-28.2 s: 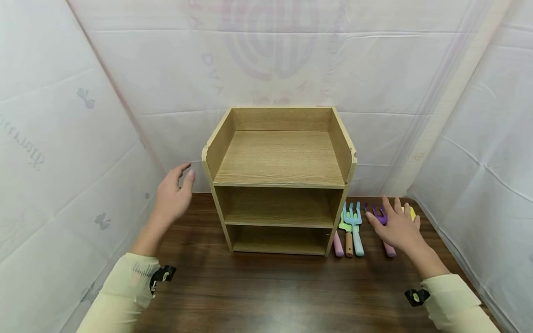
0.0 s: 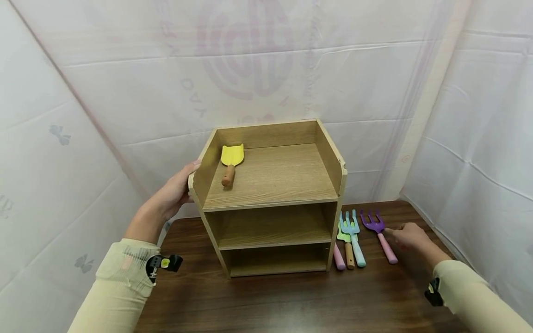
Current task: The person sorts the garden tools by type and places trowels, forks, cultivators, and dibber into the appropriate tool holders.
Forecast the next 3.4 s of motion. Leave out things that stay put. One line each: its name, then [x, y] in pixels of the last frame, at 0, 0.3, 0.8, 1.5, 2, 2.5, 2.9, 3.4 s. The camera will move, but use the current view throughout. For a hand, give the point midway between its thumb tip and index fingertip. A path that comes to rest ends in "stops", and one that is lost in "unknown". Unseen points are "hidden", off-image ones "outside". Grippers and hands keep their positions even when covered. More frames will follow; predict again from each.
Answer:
purple hand cultivator with pink handle: [381, 235] [381, 235] [380, 235] [379, 235] [379, 233] [380, 231] [381, 229] [383, 214]
right hand: [388, 238] [384, 241] [381, 248] [379, 250] [376, 246] [378, 242] [379, 240] [379, 225]

